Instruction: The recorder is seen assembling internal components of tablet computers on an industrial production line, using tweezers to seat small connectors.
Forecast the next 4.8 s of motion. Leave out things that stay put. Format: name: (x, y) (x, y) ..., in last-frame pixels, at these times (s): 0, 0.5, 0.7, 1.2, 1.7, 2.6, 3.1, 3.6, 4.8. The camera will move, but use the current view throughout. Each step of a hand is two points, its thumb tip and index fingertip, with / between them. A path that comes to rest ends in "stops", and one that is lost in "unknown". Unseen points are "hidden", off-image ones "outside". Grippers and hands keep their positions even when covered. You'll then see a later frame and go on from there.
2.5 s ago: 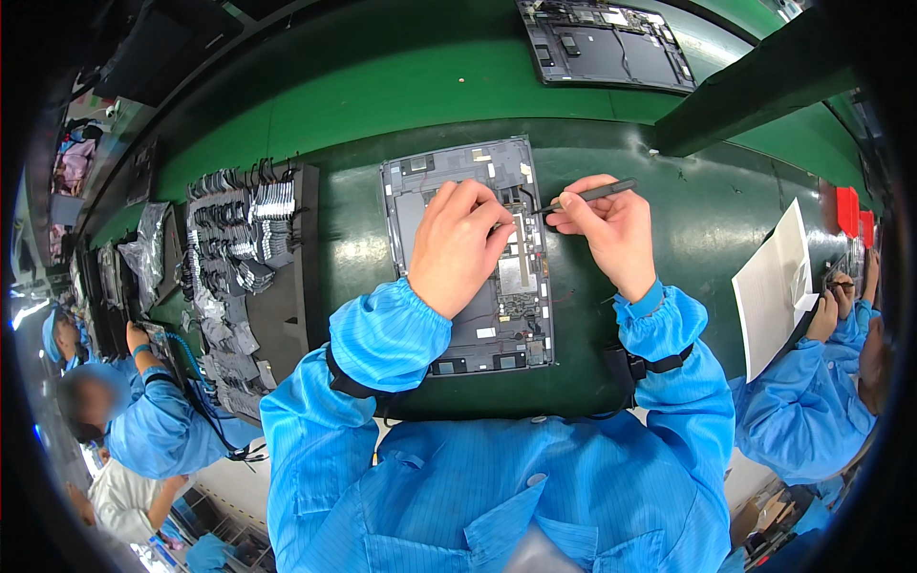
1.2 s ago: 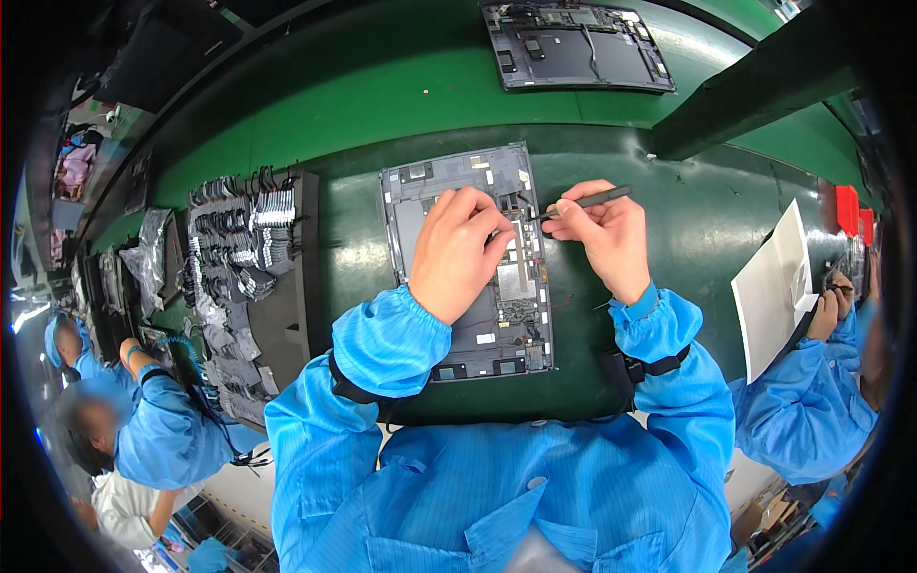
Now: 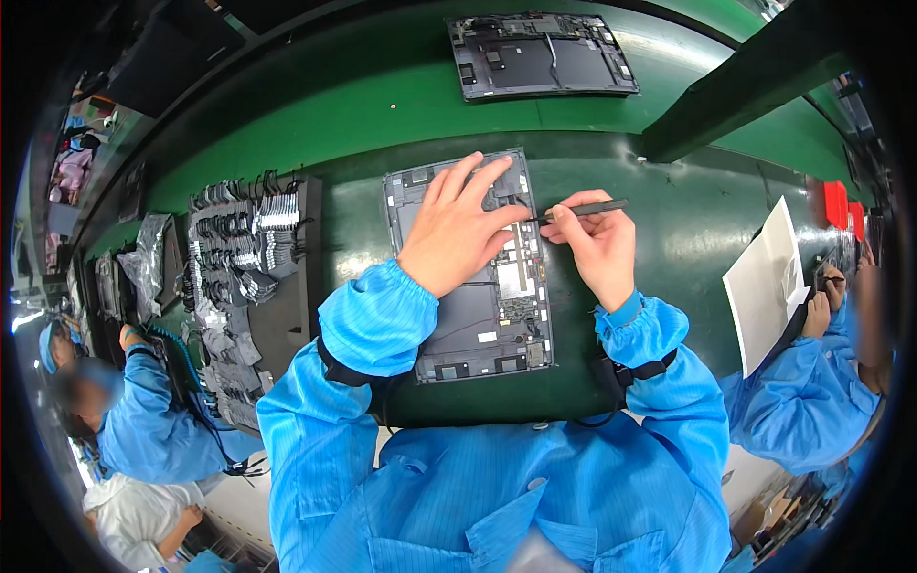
open tablet chassis: (471, 269) (471, 269) (471, 269) (471, 269) (471, 269) (467, 269) (371, 129) (310, 90) (203, 231)
open tablet chassis: (540, 57) (540, 57) (540, 57) (540, 57) (540, 57) (540, 57) (540, 57) (540, 57) (489, 289)
black tweezers: (583, 211) (584, 217) (584, 217) (582, 212) (552, 229) (571, 243) (614, 222) (606, 286) (640, 310)
left hand: (501, 237)/(523, 213) (503, 238)/(523, 214) (503, 237)/(523, 214) (503, 234)/(524, 212) (505, 233)/(522, 213) (399, 260)/(388, 250) (291, 126)/(316, 123) (281, 106)/(268, 110) (458, 170)/(458, 166)
right hand: (556, 209)/(558, 206) (558, 214)/(562, 209) (557, 213)/(561, 209) (559, 209)/(559, 207) (569, 237)/(551, 221) (550, 249)/(550, 243) (582, 214)/(568, 207) (579, 279)/(572, 274) (618, 304)/(608, 298)

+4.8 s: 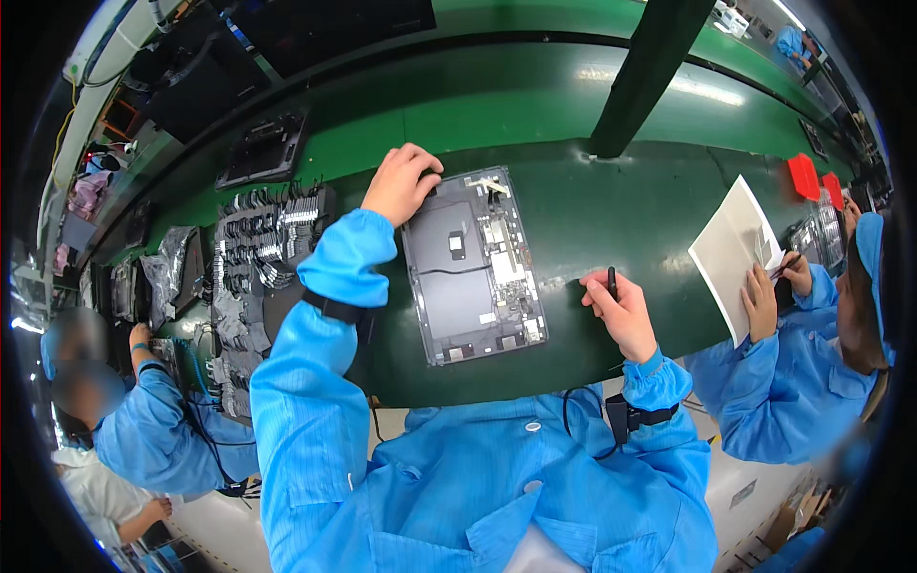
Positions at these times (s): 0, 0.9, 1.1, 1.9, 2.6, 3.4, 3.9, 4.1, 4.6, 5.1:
black tweezers: (612, 285) (538, 309) (537, 309) (532, 318) (575, 302) (594, 287) (572, 292) (553, 310) (569, 299) (568, 335)
left hand: (444, 182)/(444, 180) (508, 315)/(504, 309) (507, 321)/(502, 314) (503, 349)/(514, 323) (513, 358)/(519, 321) (518, 346)/(526, 316) (513, 346)/(521, 321) (509, 345)/(514, 322) stops
right hand: (590, 282)/(582, 280) (530, 318)/(526, 305) (532, 317)/(530, 301) (537, 321)/(532, 310) (558, 301)/(555, 292) (578, 289)/(577, 282) (567, 301)/(560, 283) (558, 312)/(556, 303) (565, 306)/(567, 293) (553, 334)/(554, 323)

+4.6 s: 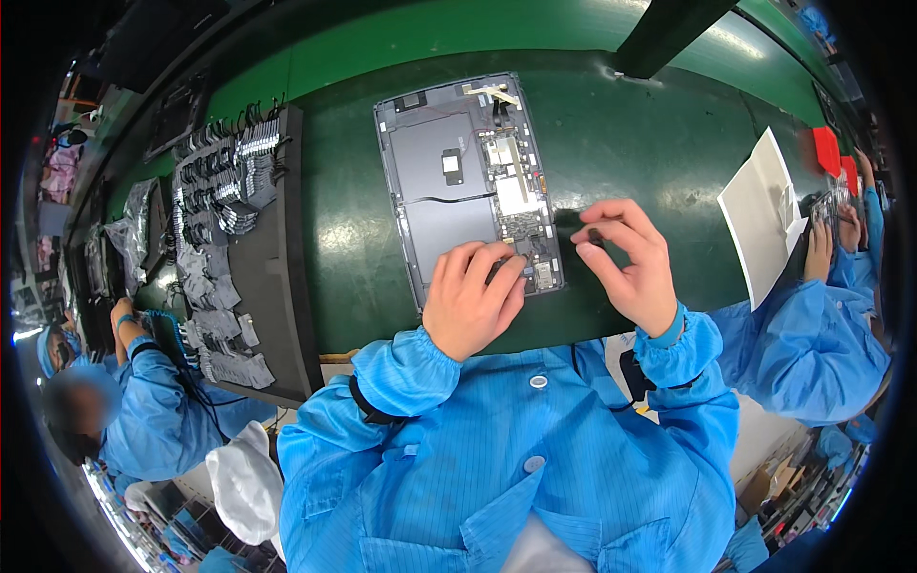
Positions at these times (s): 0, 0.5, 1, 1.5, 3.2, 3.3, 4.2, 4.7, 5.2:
black tweezers: (590, 236) (587, 279) (579, 276) (544, 283) (572, 246) (572, 245) (600, 231) (610, 219) (557, 142)
small black flex cable: hidden hidden hidden hidden hidden hidden (249, 332) (234, 331) (452, 160)
right hand: (585, 243)/(588, 229) (568, 276)/(571, 263) (562, 270)/(565, 259) (545, 314)/(531, 290) (567, 263)/(549, 251) (566, 264)/(548, 251) (592, 230)/(587, 218) (600, 218)/(598, 205) (531, 144)/(539, 130)

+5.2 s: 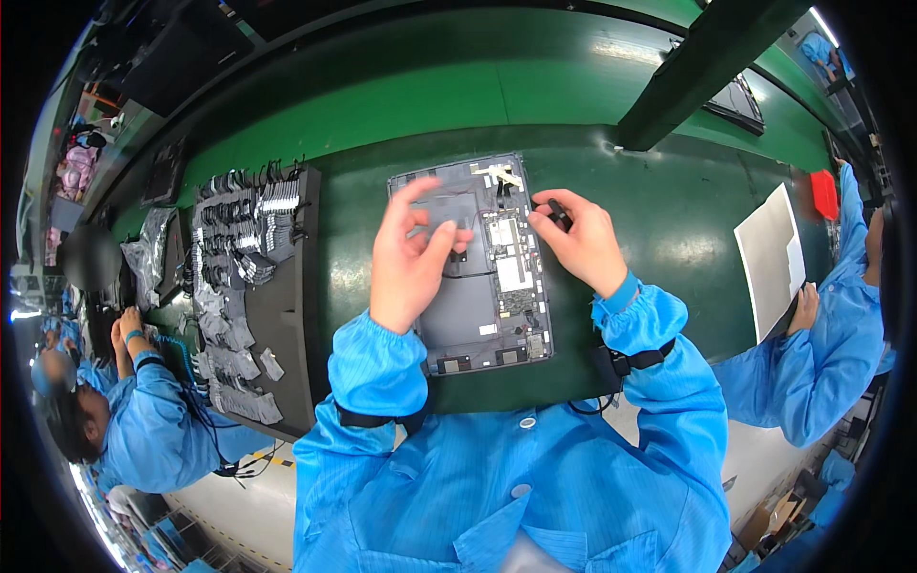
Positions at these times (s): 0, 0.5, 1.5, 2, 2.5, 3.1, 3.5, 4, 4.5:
black tweezers: (557, 216) (577, 198) (558, 210) (561, 210) (561, 210) (575, 205) (578, 212) stops
small black flex cable: (458, 236) (496, 199) (506, 219) (508, 217) (508, 218) (515, 209) (515, 211) (516, 212) hidden
left hand: (453, 224)/(439, 188) (501, 188)/(490, 156) (495, 237)/(494, 227) (499, 231)/(498, 222) (499, 230)/(499, 221) (507, 229)/(513, 208) stops
right hand: (532, 219)/(541, 203) (557, 195)/(550, 202) (540, 210)/(535, 207) (544, 209)/(539, 206) (545, 208)/(540, 207) (558, 204)/(556, 202) stops

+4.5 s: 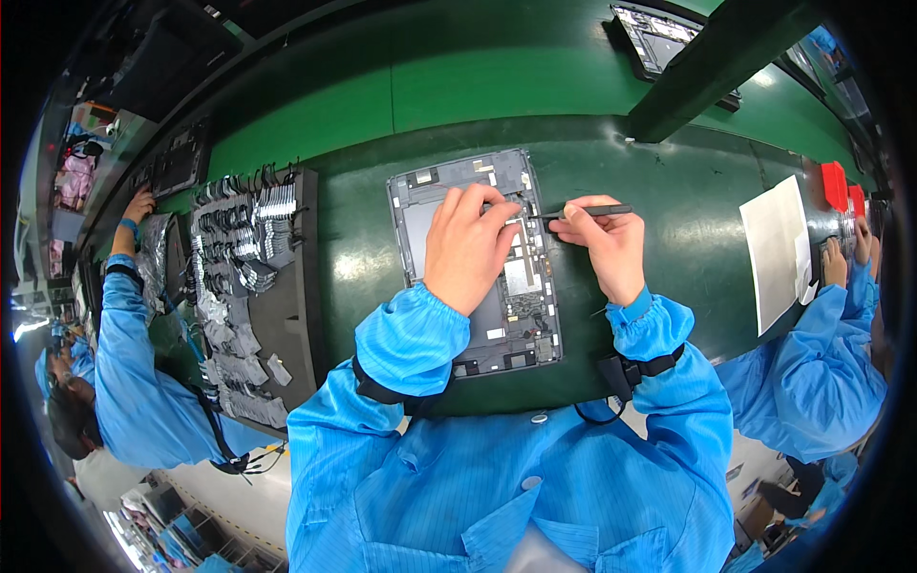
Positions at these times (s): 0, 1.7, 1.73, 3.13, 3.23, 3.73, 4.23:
open tablet chassis: (474, 264) (474, 264) (474, 264) (473, 270) (464, 244) (307, 83) (263, 111)
open tablet chassis: (672, 53) (672, 53) (672, 53) (672, 53) (672, 53) (672, 53) (620, 34)
black tweezers: (586, 212) (582, 207) (582, 206) (573, 240) (575, 220) (596, 273) (600, 285)
right hand: (570, 207)/(566, 203) (561, 208)/(567, 200) (561, 207)/(567, 199) (548, 248)/(545, 232) (547, 225)/(540, 210) (570, 275)/(556, 270) (574, 290)/(563, 283)

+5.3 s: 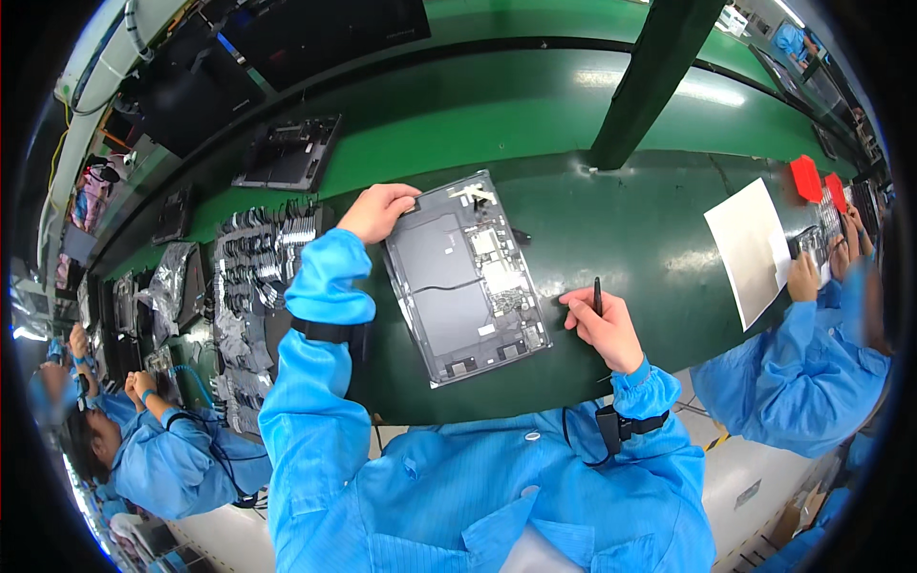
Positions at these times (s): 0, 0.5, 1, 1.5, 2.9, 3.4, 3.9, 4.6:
black tweezers: (598, 298) (589, 317) (554, 326) (541, 328) (543, 328) (566, 308) (573, 317) (563, 316)
left hand: (412, 205)/(417, 196) (532, 315)/(527, 306) (517, 328)/(517, 321) (509, 339)/(508, 328) (496, 370)/(517, 333) (497, 369)/(521, 331) (506, 354)/(529, 321) (519, 367)/(521, 329)
right hand: (571, 303)/(560, 300) (566, 318)/(557, 315) (540, 327)/(533, 311) (534, 335)/(524, 319) (536, 334)/(529, 320) (548, 317)/(544, 307) (555, 319)/(555, 316) (563, 318)/(559, 310)

